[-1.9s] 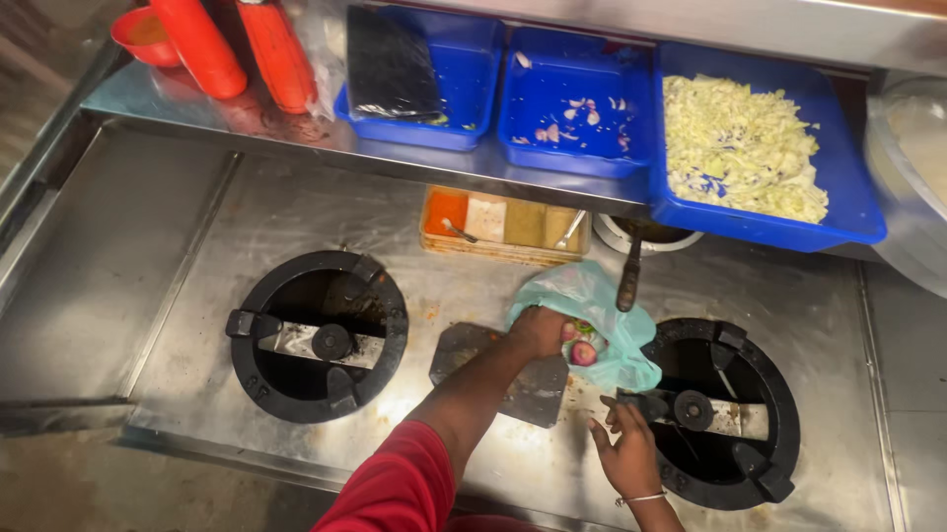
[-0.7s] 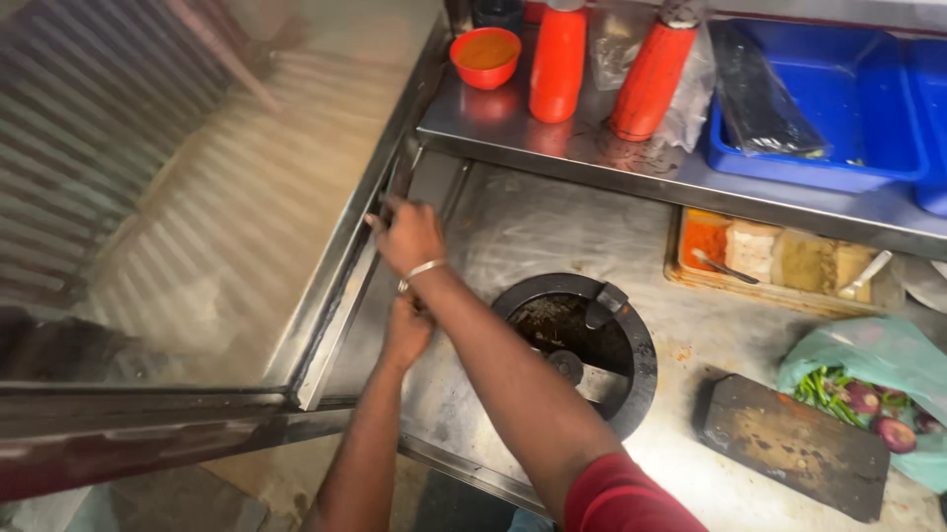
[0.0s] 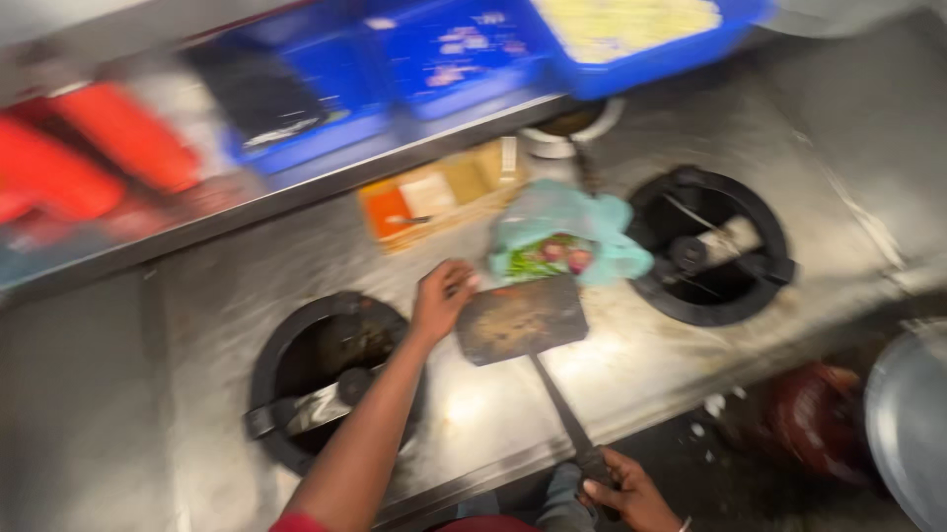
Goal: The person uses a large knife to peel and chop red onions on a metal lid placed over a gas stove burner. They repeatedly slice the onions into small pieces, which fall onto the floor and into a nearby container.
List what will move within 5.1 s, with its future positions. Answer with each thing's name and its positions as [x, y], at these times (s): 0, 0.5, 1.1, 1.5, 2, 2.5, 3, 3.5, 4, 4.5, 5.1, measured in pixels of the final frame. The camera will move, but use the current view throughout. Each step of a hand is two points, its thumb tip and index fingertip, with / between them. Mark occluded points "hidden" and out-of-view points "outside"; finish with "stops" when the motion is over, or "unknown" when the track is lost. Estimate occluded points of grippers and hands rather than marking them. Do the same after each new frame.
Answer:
large knife with dark handle: [570, 421] [701, 382] [644, 373] [624, 341] [611, 362] [597, 386] [581, 413] [535, 455] [498, 432] [492, 431] [584, 436]
red onion: [579, 260] [564, 312] [545, 385] [504, 448] [482, 448] [598, 463] [590, 474] [515, 474] [516, 471] [557, 491] [544, 492]
left hand: [472, 283]/[470, 275] [588, 277]/[590, 267] [513, 354]/[540, 365] [469, 404]/[499, 409] [433, 406]/[471, 401] [540, 425]/[570, 413] [540, 415]/[562, 415] [491, 417]/[510, 417] [495, 421]/[523, 426] [506, 450]/[535, 428] [507, 439]/[523, 425]
right hand: [582, 477]/[577, 463] [685, 456]/[688, 448] [641, 439]/[648, 444] [661, 409]/[677, 407] outside outside [616, 475]/[610, 478] [547, 525]/outside [528, 515]/[537, 527] [548, 485]/[564, 473] [745, 495]/[786, 490]

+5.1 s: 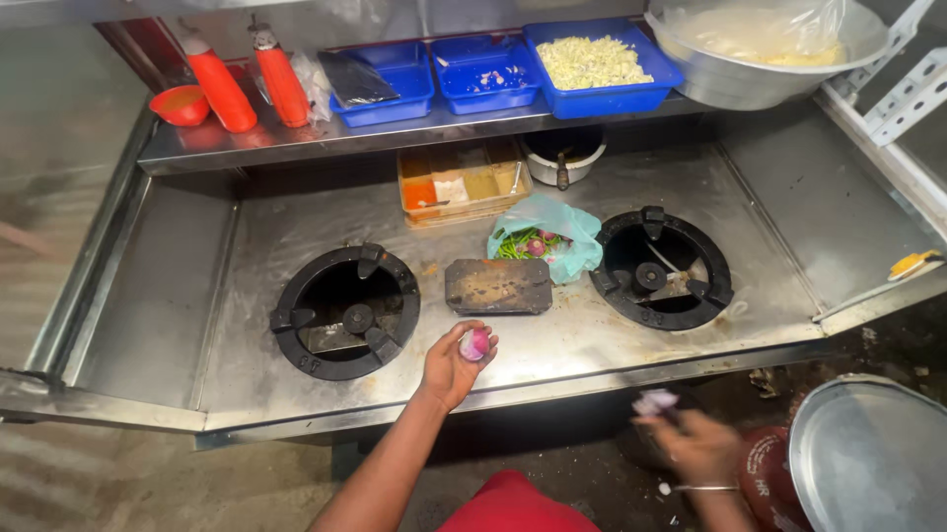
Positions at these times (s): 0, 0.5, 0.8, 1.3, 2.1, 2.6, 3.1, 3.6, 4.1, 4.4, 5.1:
large knife with dark handle: [513, 326] [567, 338] [516, 290] [482, 298] [478, 298] [660, 377] [564, 292] [506, 310] [526, 297] [539, 312] [617, 382]
red onion: [475, 344] [498, 346] [507, 337] [484, 339] [507, 341] [498, 328] [519, 337] [506, 349] [511, 357] [508, 363] [561, 397]
left hand: [461, 330]/[475, 325] [490, 325]/[503, 331] [499, 312]/[515, 315] [474, 321]/[486, 323] [486, 326]/[510, 322] [480, 325]/[488, 316] [516, 343]/[515, 319] [506, 357]/[508, 332] [503, 360]/[512, 337] [492, 336]/[516, 344] [552, 379]/[563, 378]
right hand: [642, 420]/[677, 422] [577, 383]/[573, 399] [521, 352]/[522, 367] [495, 360]/[501, 373] [512, 339]/[537, 356] [657, 414]/[694, 430] [547, 357]/[557, 351] [524, 353]/[530, 350] [529, 349]/[533, 349] [523, 369]/[525, 370] [592, 391]/[591, 389]

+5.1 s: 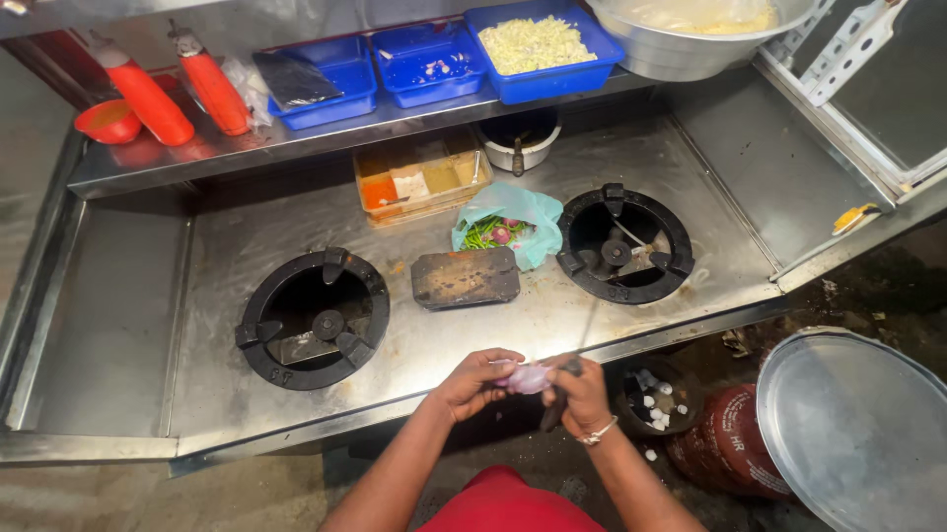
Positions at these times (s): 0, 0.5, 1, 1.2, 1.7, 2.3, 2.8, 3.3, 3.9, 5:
large knife with dark handle: [576, 359] [709, 360] [516, 327] [501, 339] [674, 377] [765, 459] outside [907, 530] hidden [410, 436]
red onion: [521, 380] [450, 373] hidden hidden hidden [663, 418] [624, 426] [587, 423] [437, 321] [390, 342]
round metal lid: [855, 432] [855, 432] [855, 432] [855, 432] [855, 432] [901, 440] [909, 453] [810, 422] [636, 368] [473, 332]
small dark cutting board: [465, 278] [465, 278] [465, 278] [465, 278] [465, 278] [465, 278] [465, 278] [465, 278] [455, 281] [418, 307]
purple onion peel scraps: hidden [502, 360] [509, 360] [524, 359] [662, 398] hidden hidden hidden hidden hidden
left hand: [510, 363]/[522, 361] [455, 350]/[451, 353] [510, 364]/[491, 355] [507, 363]/[505, 366] [646, 400]/[643, 395] [680, 402]/[676, 399] [643, 412]/[639, 407] [602, 409]/[609, 408] [431, 293]/[433, 298] [394, 317]/[392, 316]
right hand: [552, 371]/[551, 369] [676, 397]/[696, 401] [542, 359]/[543, 350] [541, 365]/[542, 361] [666, 413]/[678, 403] [879, 526]/outside outside/[892, 521] outside/[872, 528] [703, 459]/[711, 456] [440, 423]/[437, 413]

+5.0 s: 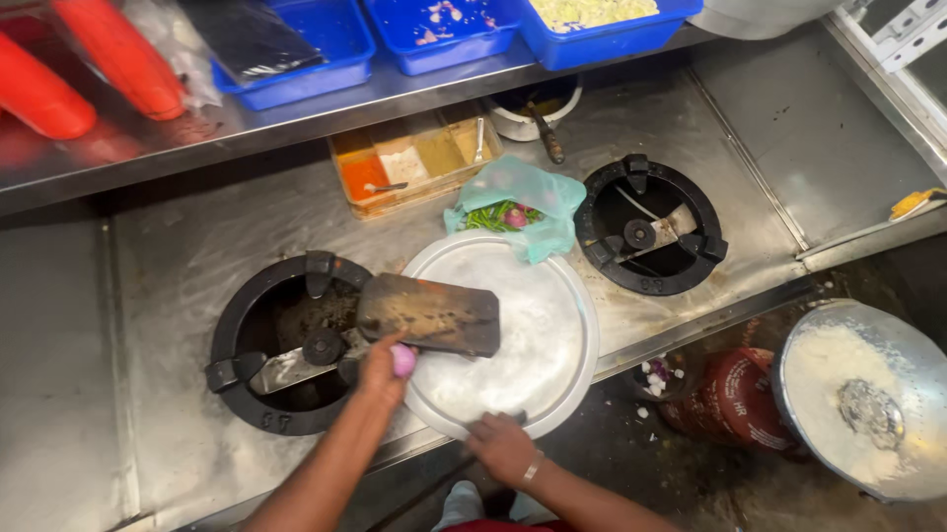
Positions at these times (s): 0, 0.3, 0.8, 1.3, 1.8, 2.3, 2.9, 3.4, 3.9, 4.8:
large knife with dark handle: [448, 476] [553, 373] [436, 218] [483, 157] [490, 197] [516, 208] [496, 291] [565, 337] [662, 343] [774, 319]
red onion: [401, 361] [430, 385] [442, 348] [455, 310] [467, 272] [464, 284] [464, 284] [464, 284] hidden hidden
red onion: [515, 217] [515, 217] [515, 217] [515, 217] hidden hidden [505, 319] [528, 340] [607, 357] [703, 361]
round metal lid: [496, 337] [477, 332] stops
small dark cutting board: [429, 315] [453, 330] [453, 337] [442, 327] [455, 323] stops
left hand: [404, 332]/[397, 328] [425, 354]/[426, 351] [524, 401]/[498, 379] [508, 368]/[493, 369] [481, 284]/[475, 271] [447, 257]/[443, 257] [494, 296]/[508, 303] [523, 305]/[536, 323] [604, 331]/[621, 344] [722, 347]/[740, 352]
right hand: [479, 455]/[475, 444] [564, 393]/[572, 374] [472, 209]/[470, 205] [521, 181]/[527, 171] [533, 211]/[523, 196] [551, 227]/[546, 206] [527, 326]/[539, 292] [577, 381]/[571, 375] [669, 430]/[699, 374] [813, 379]/[801, 400]

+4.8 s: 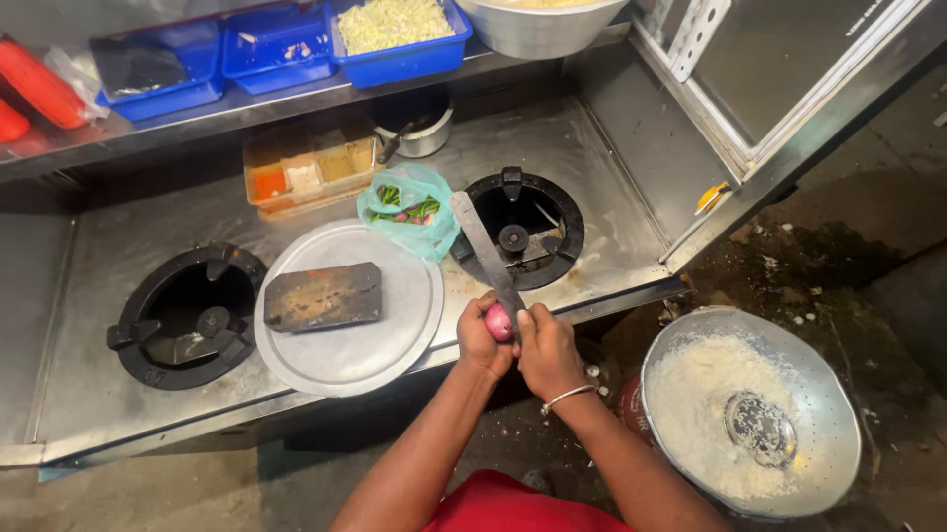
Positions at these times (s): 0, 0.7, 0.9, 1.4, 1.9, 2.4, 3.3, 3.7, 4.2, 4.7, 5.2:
large knife with dark handle: [487, 259] [444, 283] [448, 280] [476, 263] [562, 323] [530, 272] [459, 286] [456, 276] [566, 308] [466, 264] [492, 236]
red onion: [499, 321] [462, 318] [463, 319] [510, 314] [488, 311] [501, 320] [479, 317] [490, 297] [483, 306] [490, 301] [483, 306]
left hand: [489, 298]/[501, 302] [449, 297]/[461, 293] [449, 302]/[466, 301] [496, 306]/[513, 293] [479, 306]/[487, 296] [496, 304]/[513, 304] [461, 301]/[481, 302] [476, 295]/[490, 282] [471, 302]/[472, 293] [473, 296]/[475, 296] [476, 306]/[470, 301]
right hand: [522, 311]/[523, 334] [469, 342]/[471, 363] [461, 341]/[463, 361] [490, 317]/[508, 329] [558, 365]/[595, 364] [520, 333]/[521, 336] [472, 345]/[484, 342] [480, 320]/[503, 334] [547, 361]/[570, 356] [483, 328]/[492, 317] [481, 302]/[497, 298]

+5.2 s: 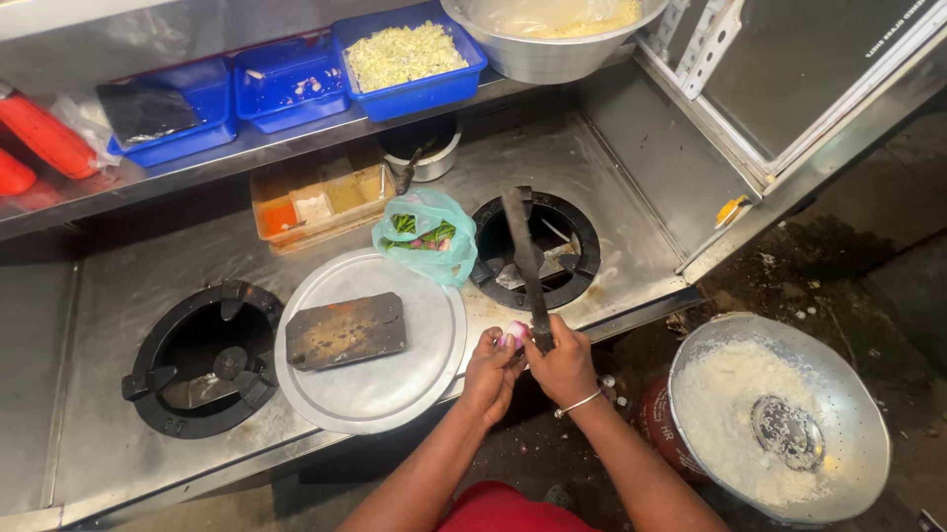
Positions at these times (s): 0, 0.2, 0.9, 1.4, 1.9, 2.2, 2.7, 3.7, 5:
large knife with dark handle: [528, 269] [517, 271] [546, 273] [525, 283] [500, 283] [488, 282] [481, 286] [476, 291] [516, 303]
red onion: [516, 335] [510, 336] [516, 338] [504, 344] [475, 353] [455, 349] [451, 360] [450, 364] [463, 367]
left hand: [511, 337]/[504, 332] [508, 338]/[502, 334] [515, 340]/[505, 337] [499, 347]/[491, 343] [472, 351]/[464, 347] [458, 350]/[452, 347] [451, 362]/[443, 357] [450, 374]/[446, 361] [468, 385]/[482, 361]
right hand: [522, 335]/[538, 331] [517, 332]/[534, 328] [529, 339]/[540, 326] [513, 351]/[523, 338] [486, 349]/[495, 340] [466, 350]/[476, 339] [461, 357]/[471, 349] [466, 364]/[472, 348] [482, 371]/[492, 365]

